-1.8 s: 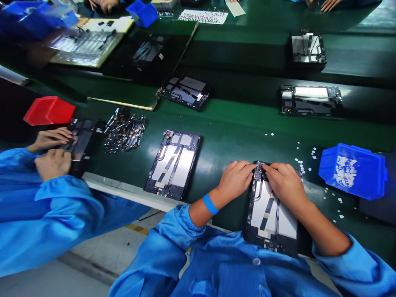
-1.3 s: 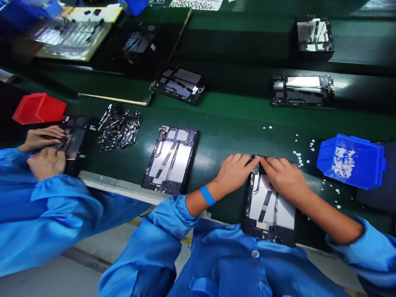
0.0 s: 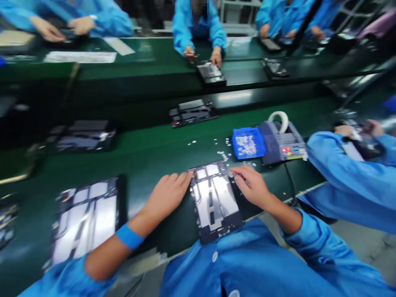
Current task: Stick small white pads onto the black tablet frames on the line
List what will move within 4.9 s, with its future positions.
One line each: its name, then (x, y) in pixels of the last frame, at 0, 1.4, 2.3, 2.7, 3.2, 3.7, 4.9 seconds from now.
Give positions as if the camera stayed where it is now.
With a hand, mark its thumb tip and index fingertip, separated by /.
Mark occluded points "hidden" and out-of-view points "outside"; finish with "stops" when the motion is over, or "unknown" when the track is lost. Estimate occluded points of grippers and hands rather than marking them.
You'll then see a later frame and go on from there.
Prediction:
left hand: (185, 184)/(195, 175) (207, 189)/(210, 183) (193, 188)/(198, 183) (195, 174)/(197, 177) (196, 173)/(198, 175) (195, 174)/(198, 175) (197, 174)/(195, 170)
right hand: (239, 176)/(231, 170) (243, 180)/(244, 183) (212, 174)/(202, 172) stops

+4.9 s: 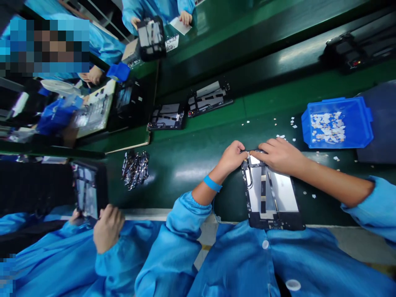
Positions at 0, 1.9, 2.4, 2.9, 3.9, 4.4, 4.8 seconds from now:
black tablet frame with silver panels: (272, 191) (153, 182) stops
black tablet frame with silver panels: (167, 116) (167, 116) (174, 121) (183, 126) hidden hidden hidden
black tablet frame with silver panels: (210, 97) hidden (196, 94) (179, 113) (244, 178) (256, 197) hidden
black tablet frame with silver panels: (362, 45) (362, 45) (362, 45) (362, 45) hidden (268, 113) (257, 220)
left hand: (245, 155)/(244, 151) (157, 141)/(154, 139) unknown

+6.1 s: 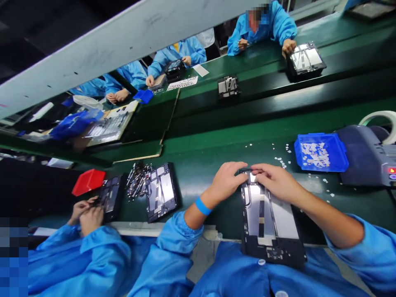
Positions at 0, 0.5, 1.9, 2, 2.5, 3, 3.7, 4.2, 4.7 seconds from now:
right hand: (256, 177)/(249, 173) (250, 176)/(245, 179) (314, 155)/(318, 159) (298, 163)/(297, 165) (250, 179)/(251, 185) (268, 171)/(269, 175) (252, 170)/(256, 176) (251, 169)/(257, 175) (260, 178)/(251, 175)

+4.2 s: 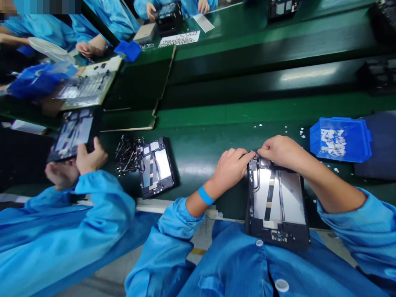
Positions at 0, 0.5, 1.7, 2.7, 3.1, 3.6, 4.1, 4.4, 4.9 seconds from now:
black tablet frame with silver panels: (277, 200) (279, 201) (273, 225) (293, 202) (290, 203) (286, 203) stops
left hand: (248, 161)/(253, 155) (249, 164)/(255, 156) (227, 171)/(236, 164) (247, 152)/(245, 149) (242, 153)/(242, 150) (224, 144)/(225, 143) (221, 144)/(222, 142) stops
right hand: (261, 151)/(267, 159) (271, 162)/(259, 158) (272, 178)/(263, 170) outside outside (361, 138)/(360, 144) outside outside outside

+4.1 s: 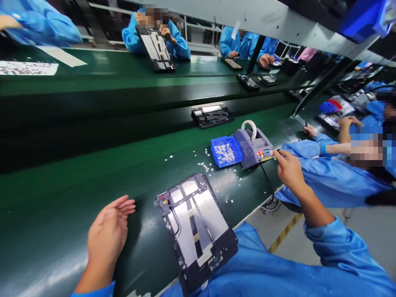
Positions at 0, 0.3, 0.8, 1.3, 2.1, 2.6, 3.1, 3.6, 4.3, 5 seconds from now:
black tablet frame with silver panels: (196, 230) (196, 230) (196, 230) (196, 230) (201, 235) (202, 231) (204, 230) stops
left hand: (120, 203)/(125, 199) (121, 203)/(123, 200) (117, 202)/(124, 201) (161, 210)/(162, 202) (157, 219)/(159, 223) (165, 202)/(165, 206) stops
right hand: (282, 163)/(275, 150) (279, 166)/(273, 153) (262, 162)/(261, 167) (221, 187)/(223, 190) (187, 194)/(173, 196) stops

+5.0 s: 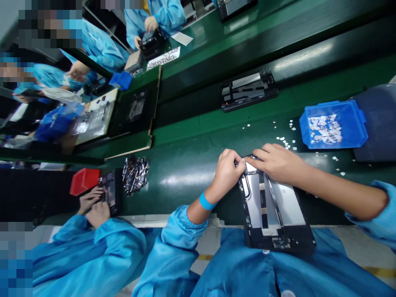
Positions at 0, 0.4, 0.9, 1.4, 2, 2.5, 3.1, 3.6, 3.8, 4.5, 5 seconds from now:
black tablet frame with silver panels: (275, 204) (275, 204) (276, 204) (276, 204) (277, 205) (277, 205) (276, 205) (275, 205) (276, 205) (269, 189) (272, 202)
right hand: (258, 163)/(247, 160) (259, 163)/(247, 159) (259, 163)/(247, 159) (259, 163)/(247, 160) (258, 163)/(248, 160) (258, 163)/(247, 160) (259, 163)/(248, 161) (259, 164)/(250, 160) (259, 164)/(249, 160) (265, 153)/(247, 154) (297, 200)/(289, 177)

